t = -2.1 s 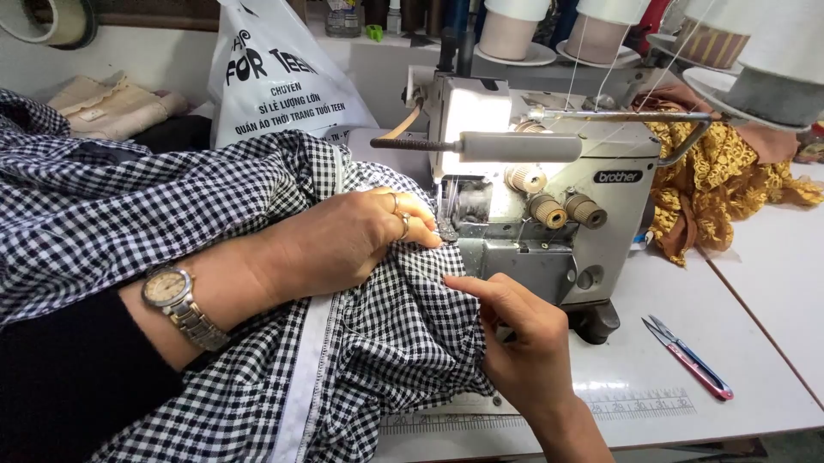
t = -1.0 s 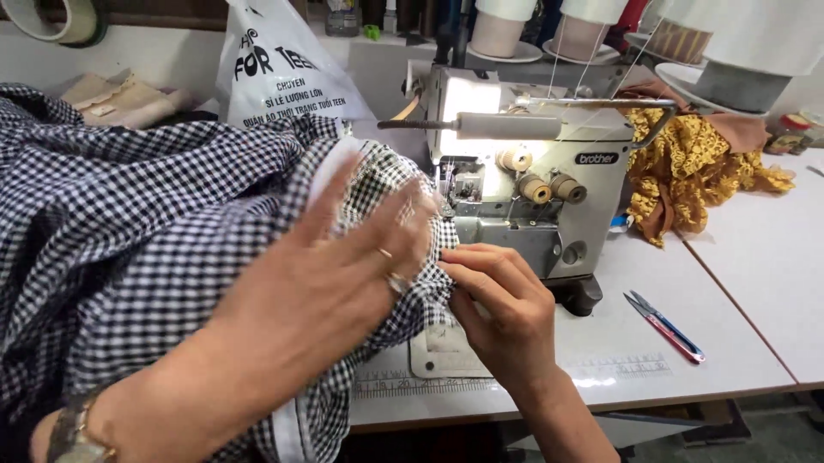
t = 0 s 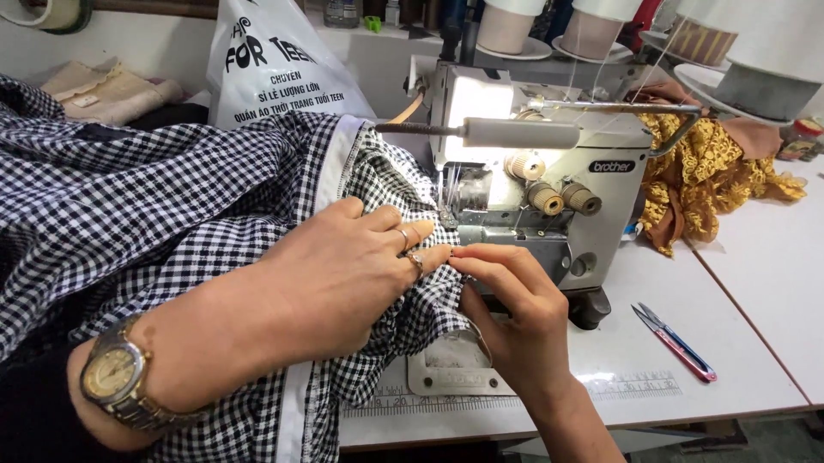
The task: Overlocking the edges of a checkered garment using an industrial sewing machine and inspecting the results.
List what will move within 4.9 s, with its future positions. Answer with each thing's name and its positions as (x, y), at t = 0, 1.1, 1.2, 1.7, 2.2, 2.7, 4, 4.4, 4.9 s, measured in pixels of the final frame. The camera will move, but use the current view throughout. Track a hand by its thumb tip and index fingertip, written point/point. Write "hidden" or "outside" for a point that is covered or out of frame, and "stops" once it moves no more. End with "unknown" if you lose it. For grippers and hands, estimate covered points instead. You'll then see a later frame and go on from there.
black-and-white checkered garment: (200, 244) (174, 279) (173, 279) (182, 276) (181, 271) (174, 269) (182, 258) (182, 261) (181, 269)
left hand: (360, 288)/(455, 241) (444, 374)/(417, 292) (403, 300)/(416, 293) (437, 317)/(435, 323) (458, 334)/(485, 320) (428, 287)/(438, 263) (405, 254)/(394, 269) (427, 295)/(431, 264) (438, 280)/(436, 274)
right hand: (465, 276)/(453, 265) (461, 303)/(437, 260) (474, 289)/(453, 256) (584, 357)/(558, 256) (463, 313)/(441, 271) (511, 304)/(459, 294) (483, 287)/(448, 264) (479, 283)/(447, 247) (459, 285)/(466, 288)

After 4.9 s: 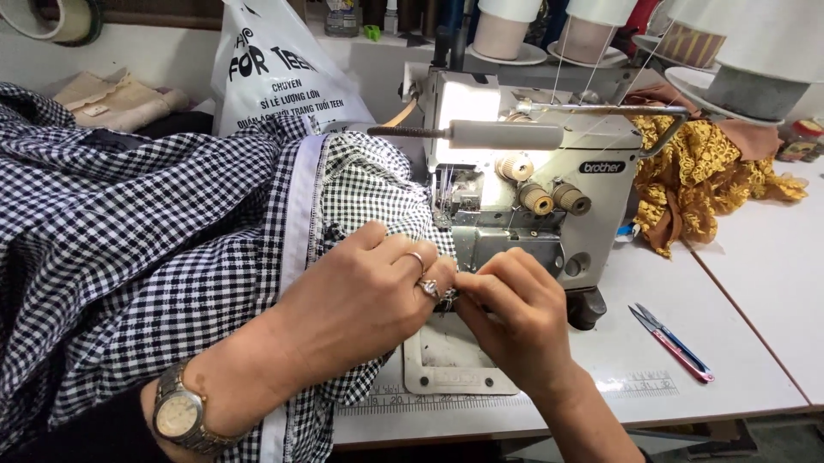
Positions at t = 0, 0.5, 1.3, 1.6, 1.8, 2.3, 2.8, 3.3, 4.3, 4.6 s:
left hand: (433, 277)/(432, 271) (415, 272)/(419, 274) (417, 269)/(409, 286) (431, 274)/(411, 289) (431, 274)/(409, 285) (431, 276)/(403, 269) (427, 270)/(426, 261) (409, 268)/(407, 265) (403, 290)/(437, 262) (407, 281)/(434, 266)
right hand: (453, 282)/(459, 285) (446, 285)/(443, 246) (456, 276)/(452, 275) (456, 281)/(446, 270) (458, 272)/(449, 266) (485, 262)/(460, 238) (473, 260)/(445, 236) (473, 262)/(441, 257) (481, 285)/(442, 268) (477, 291)/(441, 263)

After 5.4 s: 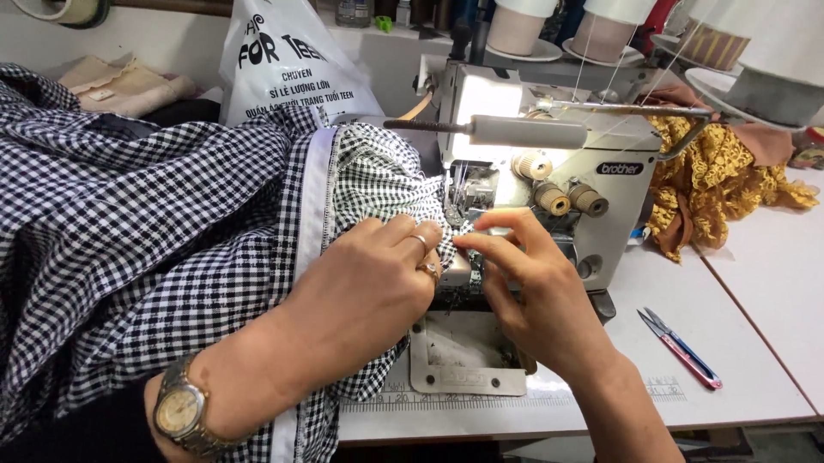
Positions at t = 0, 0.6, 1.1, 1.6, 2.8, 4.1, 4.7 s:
black-and-white checkered garment: (206, 257) (202, 256) (203, 253) (211, 244) (203, 230) (213, 227) (193, 239)
left hand: (415, 283)/(412, 284) (415, 265)/(410, 279) (409, 283)/(428, 274) (410, 309)/(441, 262) (444, 240)/(435, 261) (424, 278)/(446, 246) (426, 293)/(418, 275)
right hand: (489, 266)/(457, 242) (485, 257)/(458, 248) (477, 267)/(449, 246) (487, 279)/(456, 251) (465, 280)/(463, 258) (460, 270)/(448, 263) (451, 307)/(437, 296)

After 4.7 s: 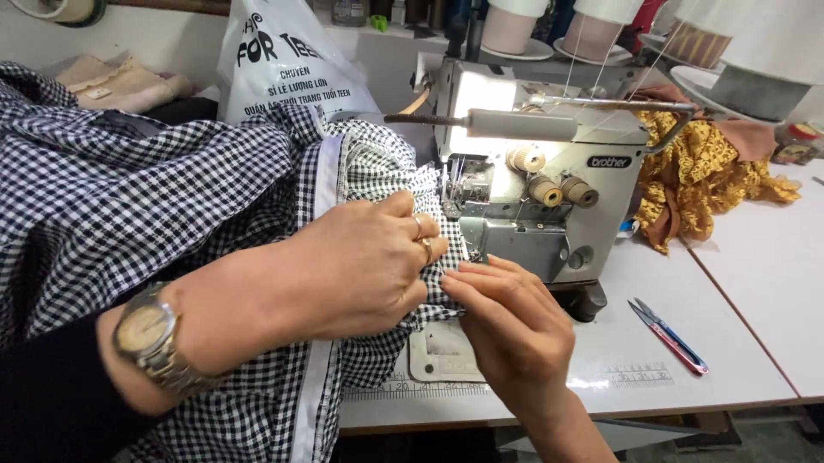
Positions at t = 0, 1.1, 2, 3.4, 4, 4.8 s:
black-and-white checkered garment: (212, 231) (217, 222) (146, 226) (195, 253) (222, 236) (226, 221)
left hand: (435, 282)/(425, 266) (445, 268)/(454, 219) (279, 182)/(316, 181) (463, 345)/(448, 352) (420, 296)/(446, 270) (411, 261)/(447, 247)
right hand: (460, 293)/(446, 283) (467, 269)/(454, 259) (452, 267)/(459, 265) (475, 282)/(449, 269) (473, 302)/(459, 296) (472, 269)/(460, 259)

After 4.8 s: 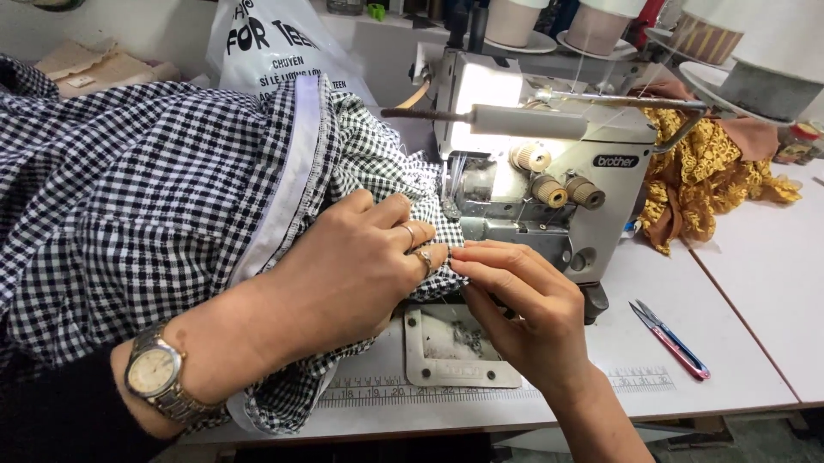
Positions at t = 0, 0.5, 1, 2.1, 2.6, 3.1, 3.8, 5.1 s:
black-and-white checkered garment: (200, 225) (174, 208) (170, 209) (143, 260) (167, 264) (183, 242) (190, 230) (103, 266)
left hand: (401, 267)/(440, 253) (420, 214)/(420, 199) (385, 188)/(360, 212) (390, 327)/(434, 311) (459, 401)/(472, 306) (397, 292)/(449, 270) (409, 252)/(388, 275) (362, 303)/(330, 262)
right hand: (465, 278)/(453, 268) (445, 273)/(440, 262) (449, 271)/(442, 267) (451, 276)/(442, 269) (475, 339)/(464, 320) (466, 338)/(461, 326) (467, 283)/(454, 279) (439, 272)/(431, 262)

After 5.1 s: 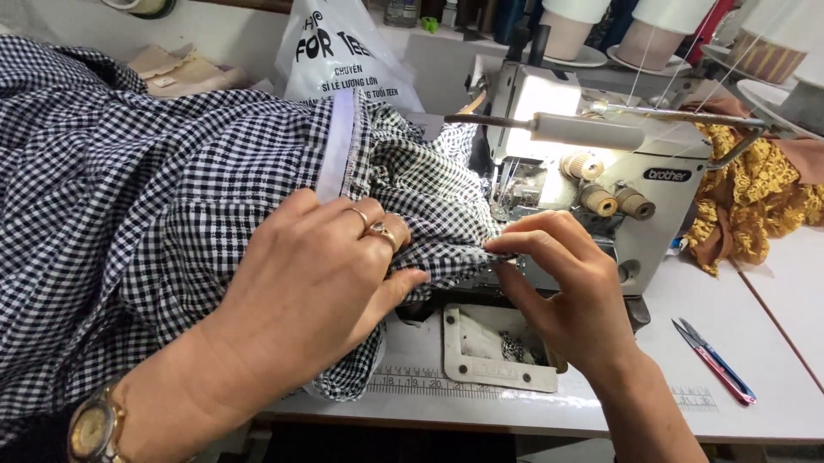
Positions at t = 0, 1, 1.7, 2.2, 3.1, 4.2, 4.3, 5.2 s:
black-and-white checkered garment: (219, 231) (225, 235) (253, 238) (273, 245) (275, 247) (282, 238) (280, 237) (274, 224)
left hand: (424, 283)/(397, 244) (450, 298)/(433, 289) (476, 333)/(473, 347) (502, 346)/(499, 353) (497, 364)/(494, 375) (458, 281)/(513, 246) (453, 281)/(480, 271) (443, 271)/(499, 258)
right hand: (493, 261)/(488, 251) (474, 272)/(472, 241) (499, 299)/(489, 248) (529, 303)/(515, 304) (491, 306)/(502, 306) (560, 317)/(547, 306) (551, 331)/(530, 322) (529, 247)/(517, 254)

